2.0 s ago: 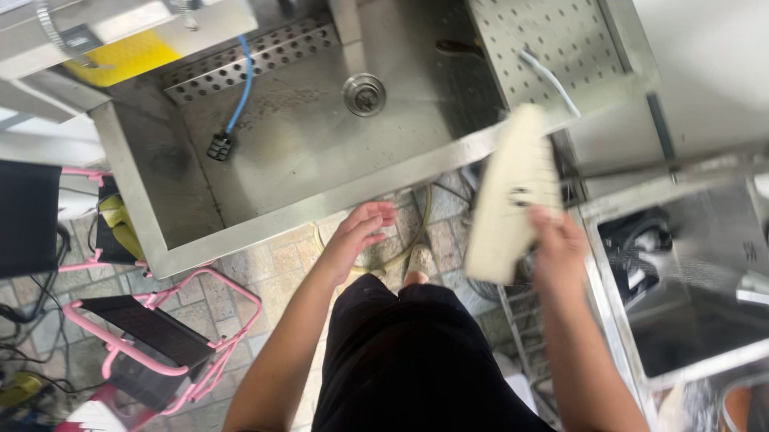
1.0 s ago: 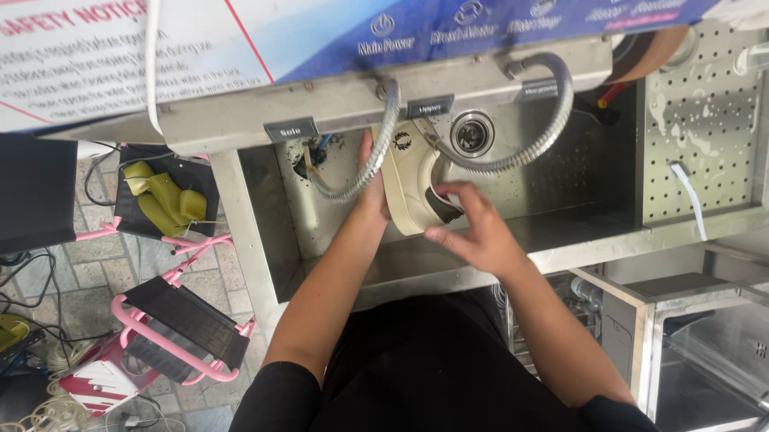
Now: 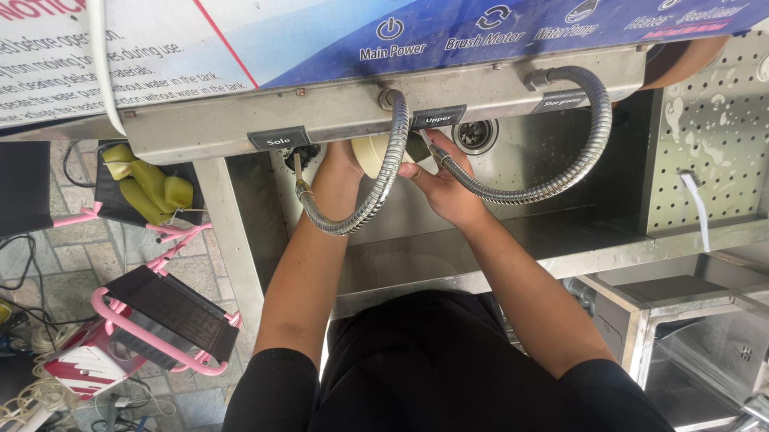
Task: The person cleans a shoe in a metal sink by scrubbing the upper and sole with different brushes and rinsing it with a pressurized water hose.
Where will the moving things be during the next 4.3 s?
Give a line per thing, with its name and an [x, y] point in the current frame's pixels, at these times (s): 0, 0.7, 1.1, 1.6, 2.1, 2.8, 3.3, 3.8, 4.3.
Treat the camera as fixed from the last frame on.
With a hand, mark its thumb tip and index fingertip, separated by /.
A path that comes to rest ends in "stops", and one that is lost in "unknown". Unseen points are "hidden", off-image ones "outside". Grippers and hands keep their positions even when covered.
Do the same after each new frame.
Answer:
cream sneaker with dark heel tab: [382, 154] [386, 150] [413, 175] [417, 207] [417, 198] [417, 194] [421, 192] [418, 201] [416, 166]
left hand: [344, 94]/[379, 91] [385, 142]/[393, 135] [411, 169]/[392, 131] [404, 154]/[406, 139] [408, 169]/[389, 129] [406, 219]/[393, 145] [412, 227]/[396, 164] [385, 157]/[414, 151] [364, 99]/[392, 95]
right hand: [399, 167]/[404, 139] [412, 147]/[408, 137] [418, 136]/[421, 121] [424, 149]/[427, 116] [424, 159]/[416, 124] [438, 213]/[435, 169] [444, 217]/[437, 196] [436, 218]/[446, 162] [406, 200]/[420, 156]

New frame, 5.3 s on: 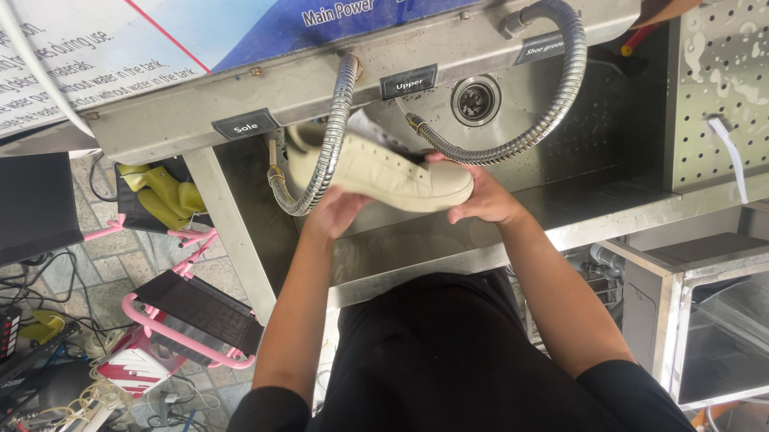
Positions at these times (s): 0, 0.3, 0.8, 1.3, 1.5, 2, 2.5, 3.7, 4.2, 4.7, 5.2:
cream sneaker with dark heel tab: [379, 168] [373, 203] [382, 170] [395, 183] [415, 198] [446, 183] [425, 194] [444, 205] [470, 215] [482, 193] [470, 193]
left hand: [327, 177]/[355, 153] [271, 218]/[331, 187] [346, 206]/[387, 178] [390, 241]/[397, 183] [413, 266]/[410, 195] [438, 253]/[418, 188] [442, 244]/[377, 149] [365, 215]/[356, 152] [415, 233]/[389, 178] [456, 218]/[480, 201] [451, 233]/[441, 218]
right hand: [445, 218]/[427, 159] [439, 198]/[420, 149] [411, 118]/[395, 101] [418, 144]/[397, 113] [448, 155]/[418, 140] [454, 221]/[433, 168] [445, 216]/[424, 173] [529, 226]/[520, 166] [550, 236]/[551, 172] [540, 184]/[549, 135] [525, 158]/[519, 118]

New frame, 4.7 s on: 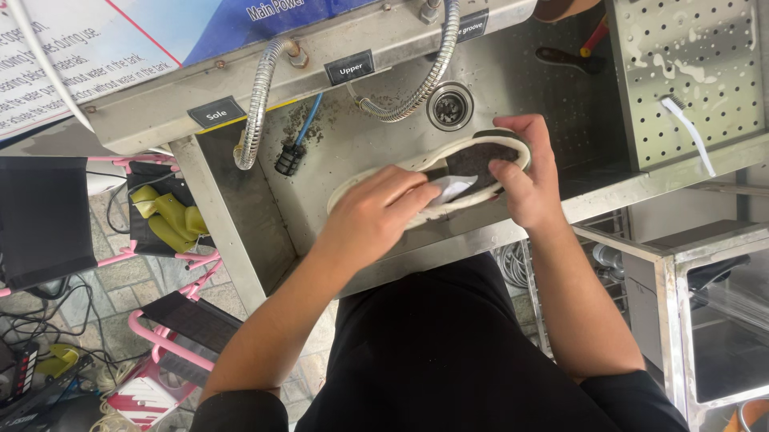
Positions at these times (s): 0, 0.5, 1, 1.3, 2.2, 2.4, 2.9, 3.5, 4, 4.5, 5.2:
cream sneaker with dark heel tab: [442, 178] [438, 185] [413, 214] [412, 218] [394, 151] [383, 140] [374, 137] [372, 133] [375, 132] [405, 181] [376, 188]
left hand: [417, 198]/[435, 179] [419, 218]/[410, 206] [424, 168]/[429, 166] [413, 214]/[427, 177] [362, 125]/[374, 118] [351, 115]/[357, 103] [347, 116]/[344, 102] [330, 117]/[329, 104] [344, 127]/[338, 96] [390, 162]/[380, 134] [362, 137]/[352, 139]
right hand: [496, 171]/[502, 128] [487, 153]/[481, 119] [446, 160]/[432, 142] [467, 141]/[460, 149] [405, 134]/[394, 134] [393, 109]/[381, 108] [382, 117]/[378, 115] [384, 105]/[375, 101] [387, 110]/[373, 100] [415, 177]/[401, 170] [379, 184]/[364, 178]

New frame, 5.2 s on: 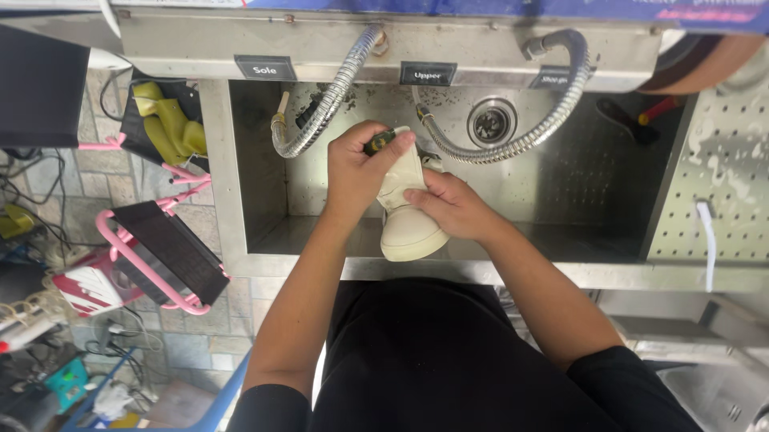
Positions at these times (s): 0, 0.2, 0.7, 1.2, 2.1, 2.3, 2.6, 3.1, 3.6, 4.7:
cream sneaker with dark heel tab: [407, 198] [401, 176] [412, 139] [412, 144] [408, 124] [414, 128] [417, 133] [414, 127] [416, 127] [418, 211]
left hand: [411, 141]/[398, 138] [385, 118]/[387, 110] [390, 91]/[393, 77] [393, 102]/[391, 78] [366, 101]/[368, 82] [371, 109]/[373, 87] [373, 110]/[372, 81] [367, 109]/[368, 69] [371, 110]/[381, 69] [414, 189]/[406, 155]
right hand: [411, 194]/[397, 181] [405, 171]/[395, 146] [409, 110]/[403, 104] [410, 119]/[403, 109] [428, 95]/[420, 91] [427, 103]/[421, 93] [427, 104]/[421, 94] [427, 104]/[421, 94] [430, 98]/[421, 96] [423, 214]/[416, 192]

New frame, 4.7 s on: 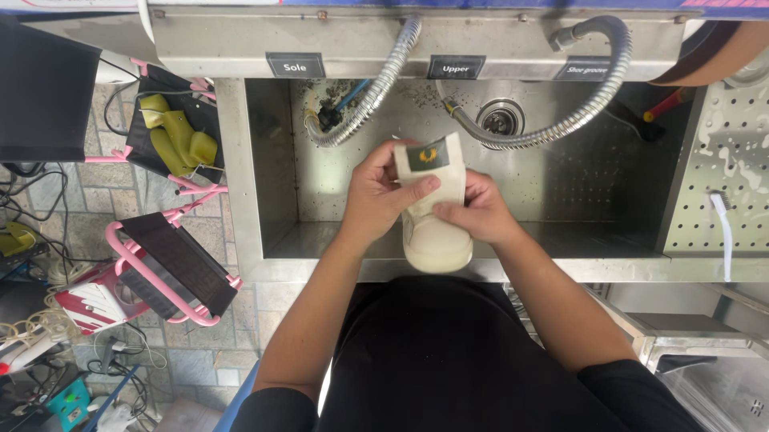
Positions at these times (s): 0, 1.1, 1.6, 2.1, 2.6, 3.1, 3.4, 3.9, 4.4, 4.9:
cream sneaker with dark heel tab: [434, 204] outside outside outside outside outside outside [484, 385] [482, 348] outside
black bag with strap: hidden hidden [324, 278] [324, 278] [324, 278] [324, 278] [324, 278] [324, 278] [324, 278] [471, 229]
left hand: [431, 182]/[421, 150] [418, 377]/[422, 344] outside outside/[336, 416] [339, 431]/[337, 411] outside outside/[376, 418] [414, 363]/[421, 359] [417, 334]/[431, 335] [441, 226]/[443, 208]
right hand: [438, 208]/[430, 186] [431, 403]/[523, 389] outside outside outside outside/[385, 431] outside/[410, 405] [454, 334]/[454, 316] [466, 336]/[480, 327] outside

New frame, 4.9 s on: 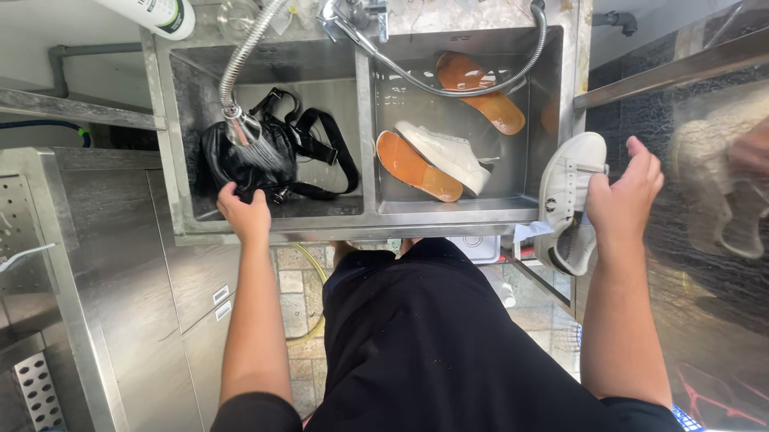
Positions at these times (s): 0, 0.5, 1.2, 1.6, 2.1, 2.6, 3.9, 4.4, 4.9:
cream sneaker with dark heel tab: [572, 202] [759, 302] stops
cream sneaker with dark heel tab: [447, 156] [447, 156] [447, 156] [447, 156] [447, 156] [447, 156] [447, 156] [282, 191] [237, 252]
black bag with strap: [250, 157] [337, 159] [357, 127] [406, 98] [376, 89] [401, 101] [285, 185] stops
left hand: [261, 193]/[234, 185] [332, 167]/[308, 150] [377, 137]/[369, 117] [382, 129]/[370, 118] [346, 96]/[350, 88] [376, 138]/[357, 118] [235, 235]/[215, 215] [153, 334]/[142, 321] [235, 308]/[227, 306]
right hand: [600, 178]/[626, 143] [431, 173]/[443, 124] [358, 150]/[359, 109] [376, 86]/[381, 101] [425, 76]/[430, 83] [429, 115]/[431, 83] [369, 77]/[366, 71] [311, 219]/[324, 184] [243, 248]/[266, 244]

